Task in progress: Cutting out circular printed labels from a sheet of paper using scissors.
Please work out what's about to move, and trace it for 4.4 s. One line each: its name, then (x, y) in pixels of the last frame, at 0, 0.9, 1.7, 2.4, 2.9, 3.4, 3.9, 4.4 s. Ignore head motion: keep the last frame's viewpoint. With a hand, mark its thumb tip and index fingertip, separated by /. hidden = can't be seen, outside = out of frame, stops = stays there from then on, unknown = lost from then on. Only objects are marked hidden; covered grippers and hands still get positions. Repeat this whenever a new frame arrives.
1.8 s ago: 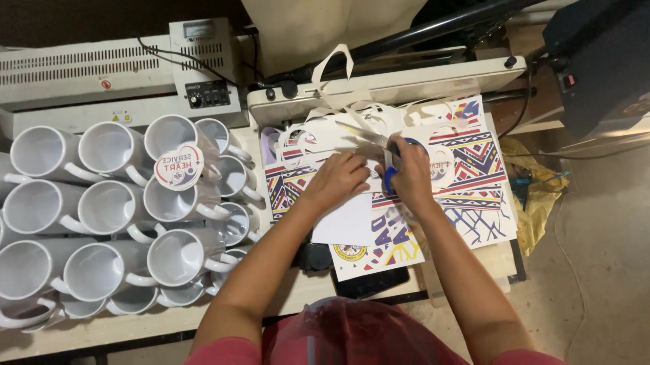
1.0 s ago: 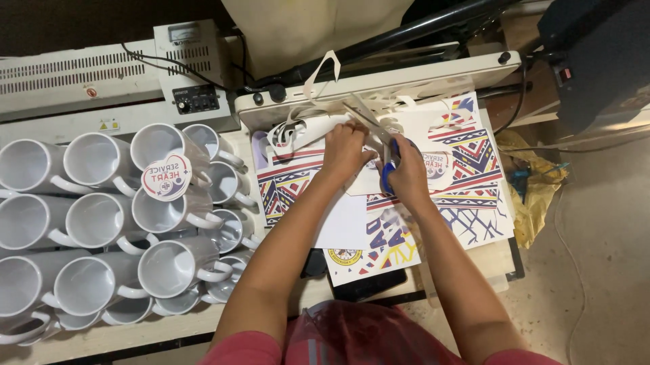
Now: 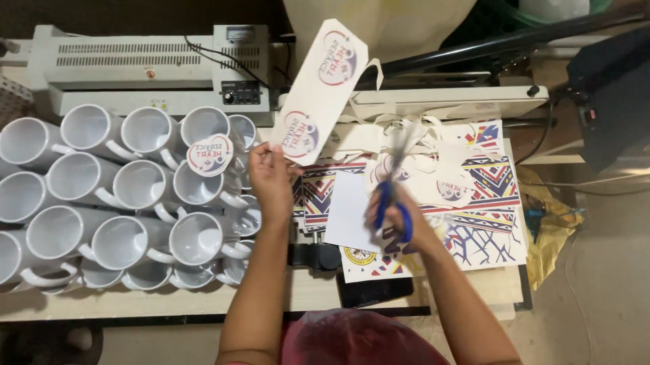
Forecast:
blue-handled scissors: (390, 189) (355, 192) (362, 189) (374, 181) (373, 189) (379, 185) (387, 184) (397, 191)
white paper strip with printed logos: (320, 91) (360, 88) (364, 92) (377, 110) (387, 131) (399, 149) (411, 170) (411, 170)
left hand: (277, 147)/(276, 144) (313, 154)/(310, 149) (310, 146)/(309, 137) (322, 138)/(324, 122) (312, 132)/(316, 119) (322, 134)/(325, 120) (334, 135)/(330, 126) (335, 135)/(336, 124)
right hand: (389, 214)/(376, 185) (354, 226)/(338, 188) (348, 214)/(350, 191) (363, 205)/(362, 182) (362, 221)/(363, 189) (375, 219)/(369, 185) (392, 225)/(377, 188) (402, 230)/(388, 188)

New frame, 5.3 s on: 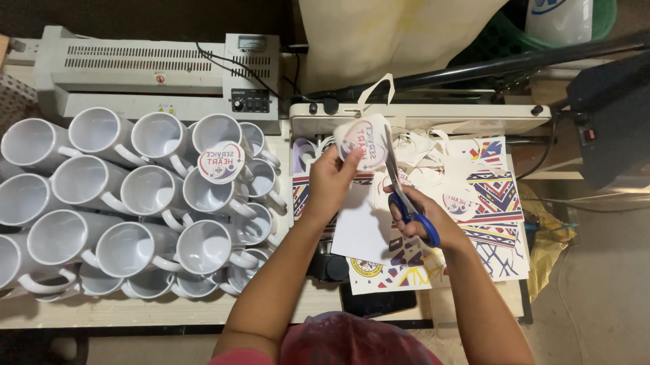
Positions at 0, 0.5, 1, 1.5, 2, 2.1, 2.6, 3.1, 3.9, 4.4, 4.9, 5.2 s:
round Service Heart paper label: (363, 144) (366, 148) (371, 153) (370, 159) (366, 161) (365, 161) (357, 158) (357, 164) (355, 166) (352, 170) (357, 157) (363, 142)
left hand: (359, 152)/(362, 154) (362, 154)/(364, 155) (368, 160)/(371, 162) (369, 166)/(371, 166) (361, 162)/(354, 172) (361, 162)/(354, 172) (345, 149)/(348, 161) (350, 153)/(351, 161) (356, 157)/(353, 163) (356, 160)/(349, 167) (335, 124)/(345, 140) (365, 151)/(369, 149)
right hand: (405, 234)/(385, 190) (410, 231)/(393, 190) (417, 226)/(381, 193) (408, 220)/(376, 193) (397, 230)/(383, 195) (395, 229)/(384, 194) (392, 232)/(383, 197) (399, 230)/(385, 198) (411, 237)/(388, 200) (403, 238)/(392, 201) (395, 234)/(390, 200) (387, 219)/(381, 191)

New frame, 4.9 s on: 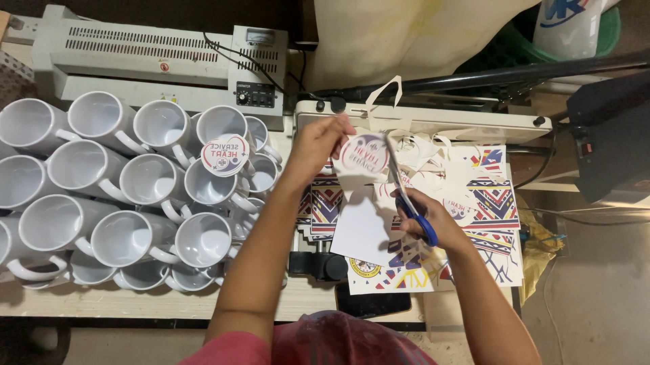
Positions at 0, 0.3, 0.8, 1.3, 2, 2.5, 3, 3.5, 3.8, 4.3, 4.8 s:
blue-handled scissors: (403, 195) (398, 190) (398, 188) (396, 190) (397, 192) (399, 195) (364, 128) (254, 108) (245, 118) (323, 134) (450, 164)
white paper strip with printed logos: hidden hidden hidden hidden hidden hidden (371, 172) (371, 172) (371, 172) (371, 172) (363, 153)
round Service Heart paper label: (364, 154) (369, 140) (373, 147) (369, 142) (369, 148) (365, 148) (342, 175) (230, 156) (228, 161) (226, 147) (224, 145)
left hand: (343, 120)/(352, 136) (372, 149)/(375, 148) (376, 156)/(378, 157) (367, 149)/(370, 151) (366, 153)/(363, 160) (362, 152)/(358, 160) (327, 170)/(330, 170) (216, 149)/(214, 146) (215, 155)/(206, 148) (254, 161)/(242, 153) (378, 191)/(380, 154)
right hand: (397, 233)/(391, 199) (390, 218)/(384, 190) (402, 220)/(383, 186) (389, 221)/(382, 191) (393, 222)/(386, 192) (399, 221)/(387, 196) (347, 160)/(354, 124) (240, 136)/(247, 110) (237, 145)/(249, 113) (312, 152)/(329, 124) (429, 178)/(455, 161)

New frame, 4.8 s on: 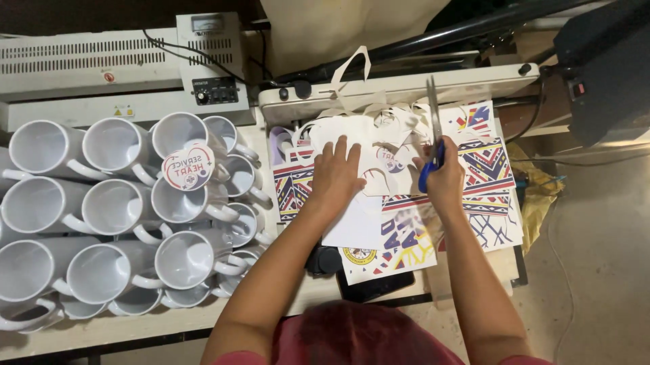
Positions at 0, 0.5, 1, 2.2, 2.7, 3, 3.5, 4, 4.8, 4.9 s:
blue-handled scissors: (435, 142) (418, 147) (440, 127) (361, 194) (363, 181) (364, 180) (375, 175) (381, 176) (385, 175) (387, 177)
white paper strip with printed logos: (343, 142) (336, 150) (370, 141) (355, 90) (365, 95) (367, 98) (382, 112) (382, 115) (394, 129) (398, 131)
left hand: (363, 184)/(358, 145) (340, 149)/(343, 142) (340, 157)/(347, 162) (321, 134)/(322, 139) (333, 142)/(332, 147) (329, 142)/(328, 146) (339, 145)/(342, 149) (335, 142)/(339, 140) (338, 141)/(340, 136) (338, 141)/(341, 134)
right hand: (414, 160)/(440, 138) (391, 167)/(420, 141) (405, 146)/(422, 125) (365, 238)/(342, 189) (361, 218)/(343, 181) (348, 211)/(349, 182) (364, 208)/(359, 176) (366, 205)/(366, 177) (373, 203)/(370, 175) (376, 205)/(374, 179)

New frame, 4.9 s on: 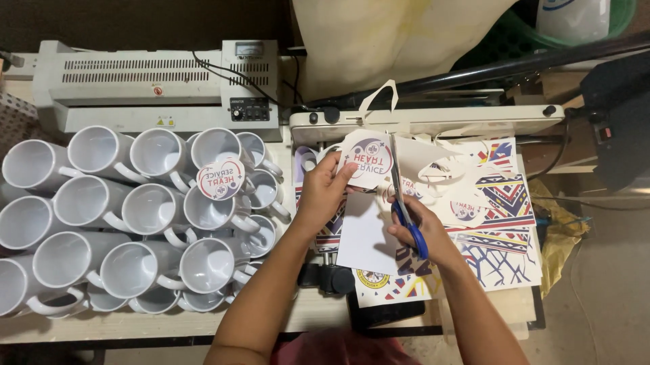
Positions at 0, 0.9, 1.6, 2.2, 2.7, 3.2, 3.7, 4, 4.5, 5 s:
blue-handled scissors: (400, 203) (412, 199) (409, 201) (382, 204) (364, 201) (363, 199) (380, 199) stops
white paper strip with printed logos: (414, 160) (402, 203) (402, 203) hidden hidden hidden hidden hidden hidden hidden
round Service Heart paper label: (367, 159) (368, 168) (360, 175) (347, 156) (343, 154) (340, 150) (351, 149) (354, 150) (359, 164) (352, 163)
left hand: (355, 166)/(359, 159) (354, 164)/(360, 156) (350, 162)/(355, 162) (344, 168)/(348, 165) (336, 163)/(339, 163) (335, 160)/(336, 161) (344, 158)/(348, 154) (348, 159)/(350, 154) (347, 163)/(350, 159) (341, 159)/(347, 158)
right hand: (387, 230)/(388, 203) (404, 233)/(399, 201) (407, 236)/(399, 201) (370, 234)/(372, 206) (353, 231)/(354, 200) (353, 227)/(354, 198) (370, 226)/(370, 200) (373, 226)/(374, 200) (384, 231)/(373, 197) (379, 232)/(373, 202)

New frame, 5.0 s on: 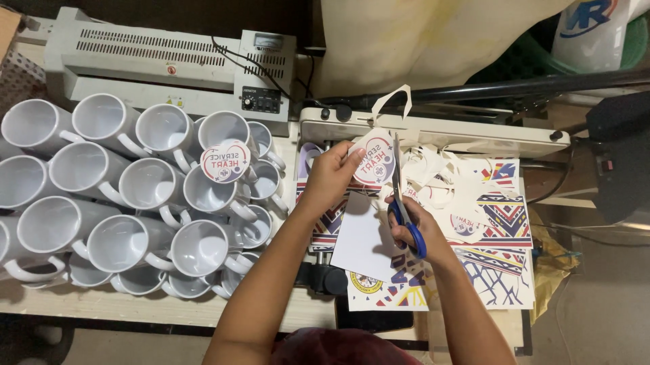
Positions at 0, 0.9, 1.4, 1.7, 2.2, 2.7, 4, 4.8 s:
blue-handled scissors: (399, 199) (396, 193) (388, 177) (386, 177) (390, 167) (395, 155) (402, 171) (405, 165)
round Service Heart paper label: (374, 158) (370, 153) (362, 140) (361, 139) (365, 130) (364, 119) (358, 135) (369, 129)
left hand: (363, 153)/(369, 153) (360, 139)/(363, 140) (354, 122)/(355, 125) (355, 120)/(355, 122) (352, 116)/(352, 111) (356, 127)/(357, 121) (346, 129)/(350, 126) (353, 137)/(355, 134)
right hand: (392, 230)/(386, 202) (387, 222)/(382, 194) (379, 205)/(375, 178) (377, 205)/(373, 176) (379, 194)/(377, 169) (392, 186)/(381, 158) (402, 209)/(392, 174) (407, 203)/(392, 170)

